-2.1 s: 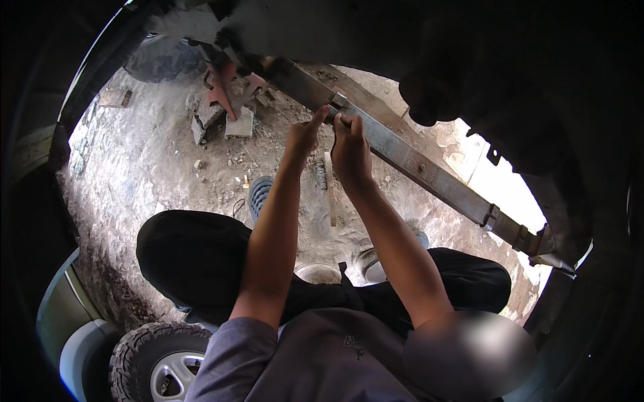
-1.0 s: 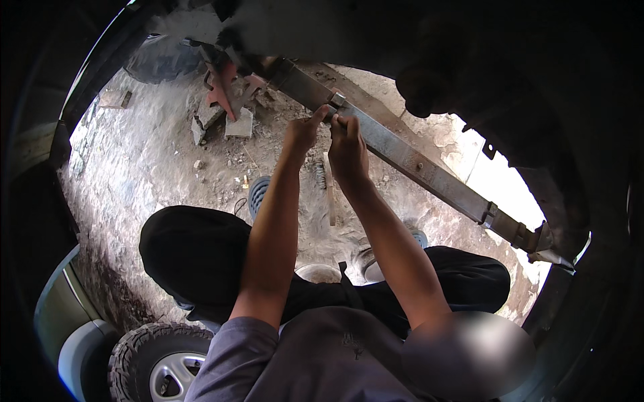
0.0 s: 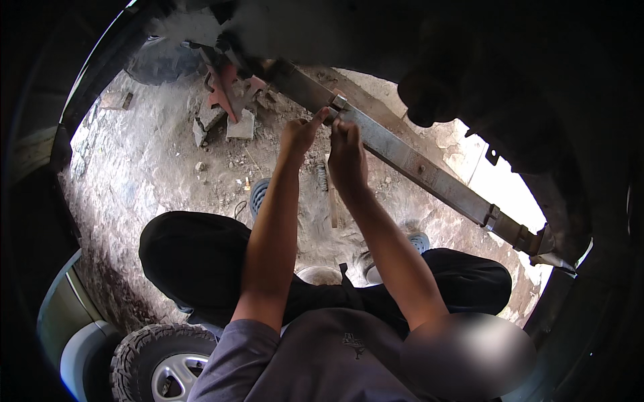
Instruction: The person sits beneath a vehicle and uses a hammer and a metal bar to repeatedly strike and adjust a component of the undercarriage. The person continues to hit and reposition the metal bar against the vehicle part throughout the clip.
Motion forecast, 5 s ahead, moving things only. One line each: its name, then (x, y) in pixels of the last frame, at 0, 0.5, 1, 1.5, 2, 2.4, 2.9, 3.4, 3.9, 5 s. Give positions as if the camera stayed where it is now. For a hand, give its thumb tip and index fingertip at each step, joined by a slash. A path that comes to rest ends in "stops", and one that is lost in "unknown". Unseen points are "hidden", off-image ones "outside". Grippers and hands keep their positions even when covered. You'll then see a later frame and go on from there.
wooden-handled wire brush: (331, 192) (331, 192) (331, 192) (331, 192) (331, 192) (331, 192) (333, 190) (333, 190) (354, 169) (363, 102)
folded brown sandpaper piece: (336, 122) (333, 172) (346, 167) (360, 151) (359, 157) (354, 171) (310, 195) (306, 200) (291, 168) (300, 171)
left hand: (325, 112)/(309, 132) (325, 112)/(308, 133) (324, 111)/(308, 136) (322, 113)/(312, 134) (324, 113)/(310, 134) (325, 122)/(316, 141) (301, 175)/(306, 180) (298, 177)/(306, 184) (276, 144)/(284, 148) (287, 146)/(293, 152)
right hand: (332, 136)/(336, 127) (325, 182)/(326, 169) (341, 174)/(340, 164) (355, 163)/(356, 150) (355, 161)/(364, 152) (347, 169)/(356, 160) (328, 200)/(340, 188) (326, 201)/(332, 202) (340, 187)/(360, 164) (347, 119)/(371, 95)

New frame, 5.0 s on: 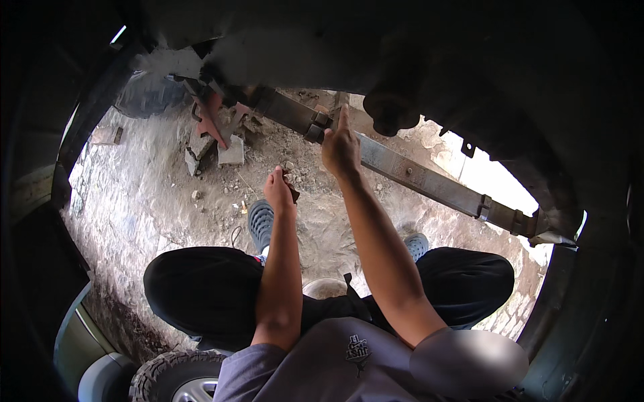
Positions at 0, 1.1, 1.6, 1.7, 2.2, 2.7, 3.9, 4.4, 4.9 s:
wooden-handled wire brush: (342, 116) (322, 165) (322, 133) (332, 146) (320, 120) (348, 144) (330, 211) stops
folded brown sandpaper piece: (291, 190) (299, 193) (294, 196) (294, 196) (299, 192) (294, 196) (333, 168) (328, 180) (323, 176)
left hand: (276, 167)/(283, 172) (288, 169)/(295, 176) (281, 173)/(288, 179) (279, 173)/(286, 179) (285, 168)/(291, 176) (275, 180)/(290, 177) (331, 171)/(334, 166) (327, 161)/(329, 158) (315, 161)/(316, 159)
right hand: (329, 134)/(349, 108) (314, 187)/(333, 153) (331, 160)/(325, 125) (336, 170)/(331, 136) (322, 145)/(320, 112) (335, 162)/(354, 132) (332, 183)/(339, 171) (334, 166)/(338, 156) (330, 167)/(337, 167)

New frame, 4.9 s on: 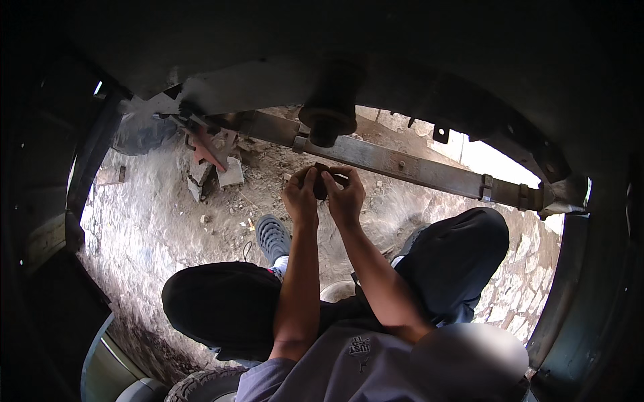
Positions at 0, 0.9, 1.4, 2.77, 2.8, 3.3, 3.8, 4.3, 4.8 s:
folded brown sandpaper piece: (321, 182) (333, 139) (318, 138) (323, 148) (323, 145) (333, 142) (327, 143) (324, 137) (322, 142)
left hand: (311, 169)/(312, 166) (299, 123)/(295, 122) (299, 146)/(301, 133) stops
right hand: (325, 173)/(333, 171) (327, 138)/(331, 141) (315, 141)/(323, 139) (314, 143)/(324, 148) (314, 141)/(324, 146) (321, 142)/(328, 143) (319, 139)/(328, 139) (313, 140)/(323, 141) (314, 138)/(325, 145)

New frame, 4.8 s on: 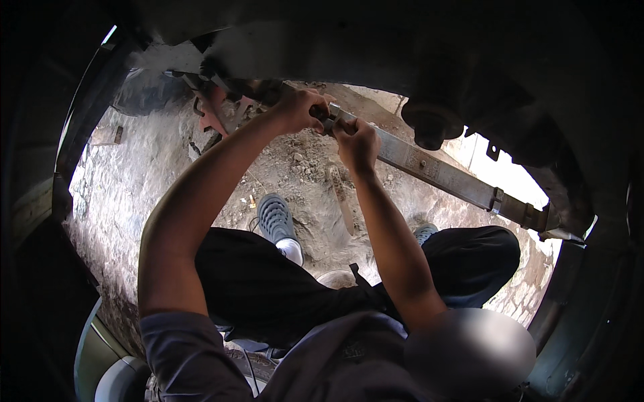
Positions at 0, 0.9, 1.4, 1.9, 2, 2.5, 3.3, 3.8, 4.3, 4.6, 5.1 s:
folded brown sandpaper piece: (344, 127) (344, 130) (346, 125) (338, 128) (341, 126) (341, 126) (354, 137) (348, 123) (341, 128) (344, 124) (340, 151)
right hand: (338, 121)/(347, 130) (337, 125)/(346, 132) (337, 121)/(345, 127) (337, 125)/(342, 130) (338, 123)/(343, 127) (341, 121)/(344, 123) (347, 136)/(353, 135) (341, 116)/(349, 122) (338, 122)/(344, 128) (341, 118)/(345, 124) (339, 144)/(345, 147)

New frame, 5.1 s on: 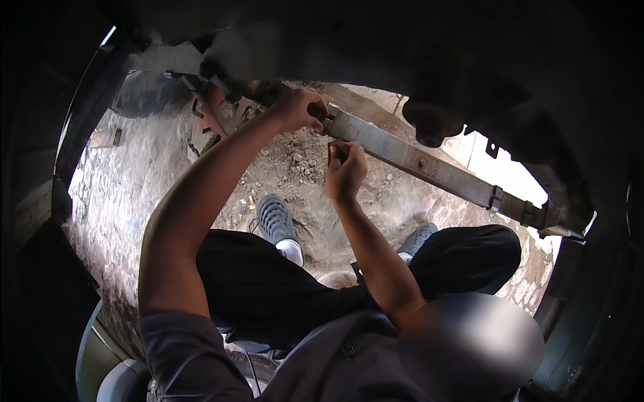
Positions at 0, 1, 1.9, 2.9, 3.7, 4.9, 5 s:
folded brown sandpaper piece: (337, 152) (343, 125) (342, 121) (340, 121) (341, 122) (343, 120) (343, 126)
left hand: (318, 131)/(324, 113) (319, 132)/(323, 113) (320, 119)/(326, 113) (315, 97)/(320, 93) (319, 98)/(323, 94) (324, 99)/(326, 96) (324, 99)/(327, 98)
right hand: (337, 144)/(342, 147) (336, 124)/(343, 127) (334, 124)/(343, 124) stops

